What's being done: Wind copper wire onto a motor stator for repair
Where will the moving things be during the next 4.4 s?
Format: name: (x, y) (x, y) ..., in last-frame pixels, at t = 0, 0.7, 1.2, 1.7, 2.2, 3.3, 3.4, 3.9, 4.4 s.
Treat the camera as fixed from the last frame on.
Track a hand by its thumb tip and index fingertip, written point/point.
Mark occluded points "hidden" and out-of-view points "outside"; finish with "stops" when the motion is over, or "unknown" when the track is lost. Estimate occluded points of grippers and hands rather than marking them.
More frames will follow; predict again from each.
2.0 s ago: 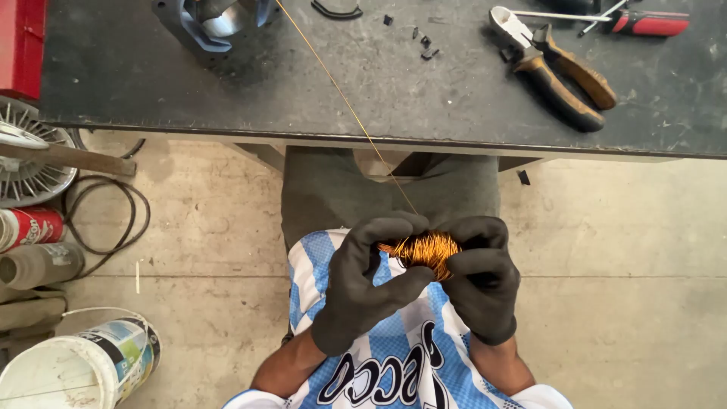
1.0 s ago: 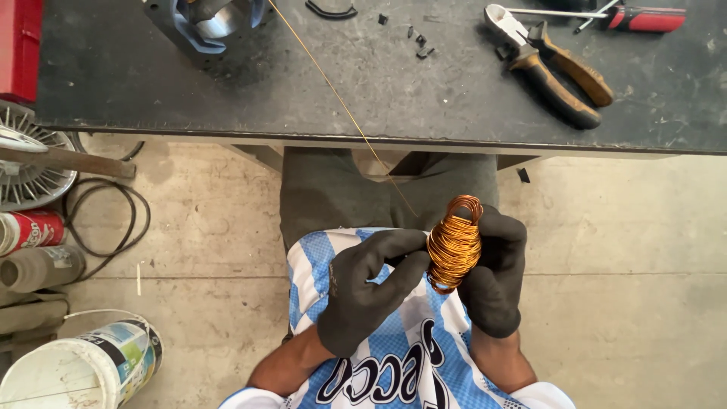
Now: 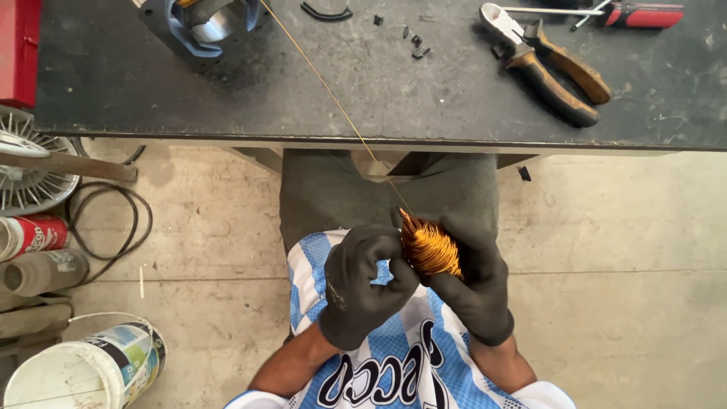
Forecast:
copper wire bundle: (432, 248) (433, 229) (442, 237) (440, 242) (439, 240) (428, 250) (426, 252) (440, 267) (444, 271)
left hand: (396, 258)/(393, 249) (413, 253)/(408, 243) (419, 257)/(412, 242) (428, 275)/(420, 268) (426, 291)/(422, 279) (428, 285)/(384, 260) (431, 282)/(392, 231) (431, 300)/(406, 258) (432, 307)/(411, 268)
right hand: (433, 286)/(446, 225) (432, 273)/(458, 235) (430, 271)/(471, 232) (432, 282)/(475, 239) (432, 282)/(465, 236) (437, 279)/(462, 230) (431, 284)/(451, 238) (437, 303)/(454, 249) (448, 296)/(461, 250)

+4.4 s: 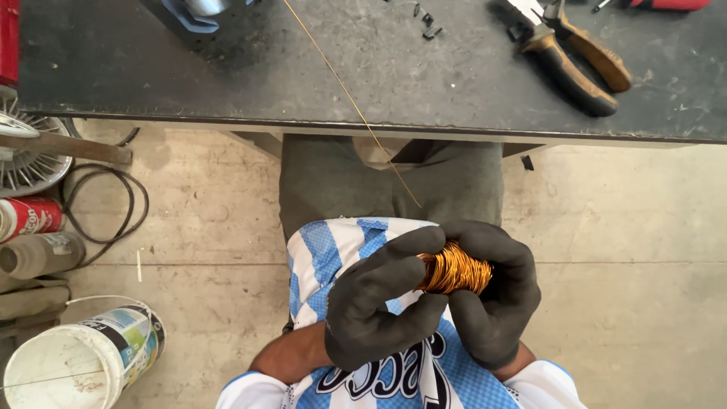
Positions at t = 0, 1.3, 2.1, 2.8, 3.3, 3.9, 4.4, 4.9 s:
copper wire bundle: (454, 270) (419, 249) (435, 260) (431, 280) (430, 278) (425, 264) (394, 324) (394, 321)
left hand: (440, 307)/(422, 269) (414, 285)/(410, 226) (440, 307)/(433, 231) (451, 286)/(439, 250) (474, 295)/(462, 240) (455, 287)/(455, 243) (408, 340)/(409, 323) (407, 342)/(409, 315)
right hand: (456, 295)/(472, 248) (403, 282)/(446, 224) (464, 269)/(484, 238) (467, 268)/(473, 248) (466, 261)/(471, 241) (469, 249)/(464, 253) (423, 333)/(436, 337) (424, 333)/(433, 337)

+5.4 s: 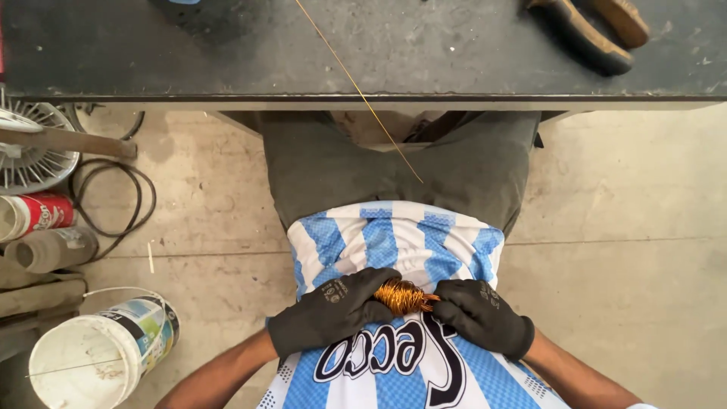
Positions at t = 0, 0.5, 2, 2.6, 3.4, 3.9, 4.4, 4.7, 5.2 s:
copper wire bundle: (401, 298) (432, 242) (510, 203) (548, 191) (526, 171) (507, 169) (453, 203) (445, 207) (403, 212)
left hand: (387, 318)/(393, 273) (426, 266)/(422, 218) (162, 8)/outside (423, 151)/(435, 143) (459, 149)/(469, 123) (454, 129)/(462, 104) (440, 156)/(453, 142) (432, 164)/(438, 149) (372, 200)/(390, 170)
right hand: (439, 310)/(434, 306) (449, 262)/(439, 231) (520, 230)/(492, 221) (553, 224)/(522, 203) (519, 199)/(526, 149) (490, 202)/(525, 145) (437, 237)/(458, 170) (431, 241)/(434, 184) (406, 239)/(400, 174)

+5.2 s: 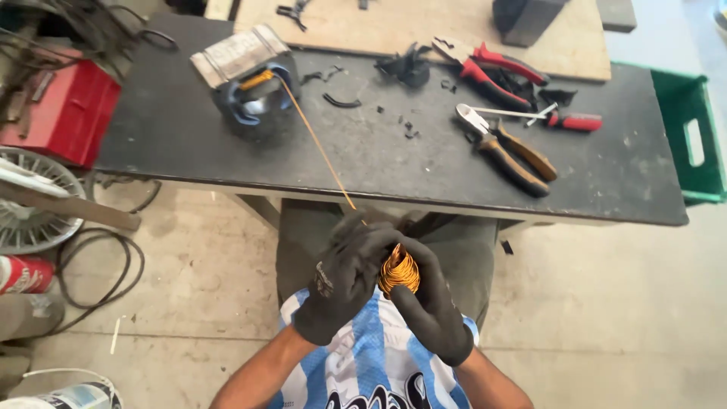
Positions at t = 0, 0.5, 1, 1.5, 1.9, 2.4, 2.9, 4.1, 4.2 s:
copper wire bundle: (399, 273) (398, 294) (385, 302) (382, 304) (390, 301) (407, 300) (380, 295) (405, 294) (403, 293)
left hand: (380, 257)/(395, 236) (384, 302)/(393, 283) (367, 286)/(363, 275) (360, 268)/(373, 266) (361, 265)/(373, 263) (371, 265)/(384, 267) (369, 261)/(382, 267) stops
right hand: (399, 295)/(398, 244) (368, 323)/(397, 248) (368, 322)/(376, 273) (367, 324)/(377, 277) (382, 328)/(404, 285) (426, 295)/(397, 313) (417, 317)/(406, 329) (425, 322)/(418, 303) (427, 320)/(417, 304)

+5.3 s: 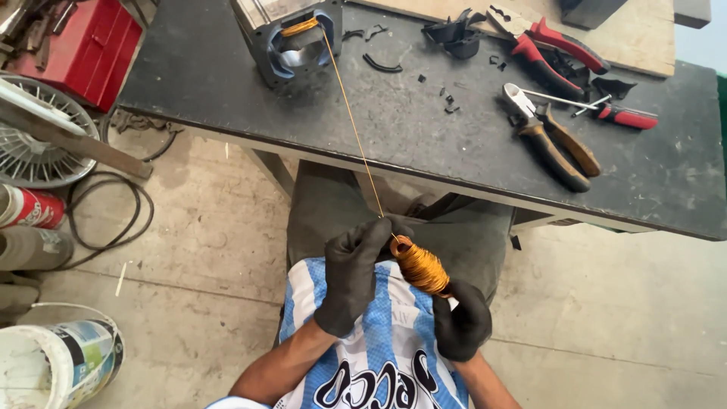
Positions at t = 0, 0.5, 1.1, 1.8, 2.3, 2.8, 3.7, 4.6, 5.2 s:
copper wire bundle: (421, 267) (411, 271) (403, 266) (355, 280) (352, 281) (373, 281) (422, 268) (421, 270) (427, 267)
left hand: (383, 227)/(400, 228) (387, 227)/(406, 226) (381, 231)/(404, 219) (374, 268)/(375, 257) (361, 291)/(356, 256) (351, 283)/(361, 256) (398, 278)/(400, 254) (399, 289)/(395, 258) (400, 281)/(402, 252)
right hand: (438, 298)/(446, 285) (430, 292)/(433, 310) (421, 295)/(415, 283) (429, 286)/(422, 282) (420, 256)/(412, 238) (391, 291)/(381, 245) (428, 292)/(440, 244) (428, 291)/(437, 244) (435, 292)/(452, 246)

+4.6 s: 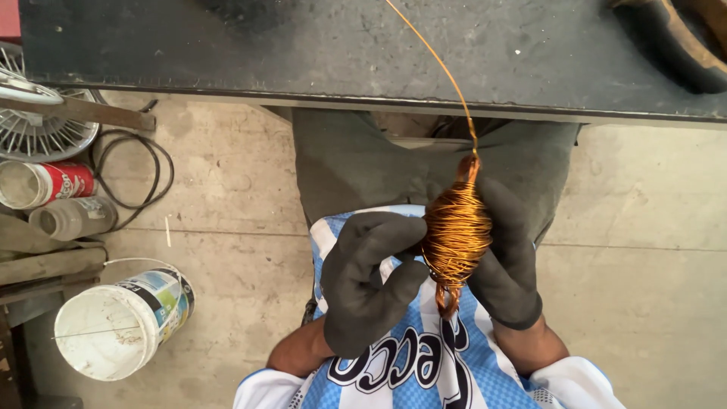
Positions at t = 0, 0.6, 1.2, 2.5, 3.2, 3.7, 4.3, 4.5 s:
copper wire bundle: (457, 234) (464, 230) (470, 231) (458, 237) (441, 226) (441, 219) (451, 228) (448, 225)
left hand: (426, 268)/(416, 228) (427, 256)/(427, 219) (428, 252)/(428, 211) (422, 244)/(444, 231) (434, 250)/(446, 213) (442, 249)/(434, 192) (413, 235)/(415, 216) (411, 236)/(418, 205)
right hand: (467, 256)/(479, 188) (478, 261)/(502, 190) (496, 264)/(513, 201) (494, 260)/(524, 204) (448, 270)/(494, 245) (448, 262)/(471, 247) (457, 268)/(485, 209) (448, 269)/(482, 213)

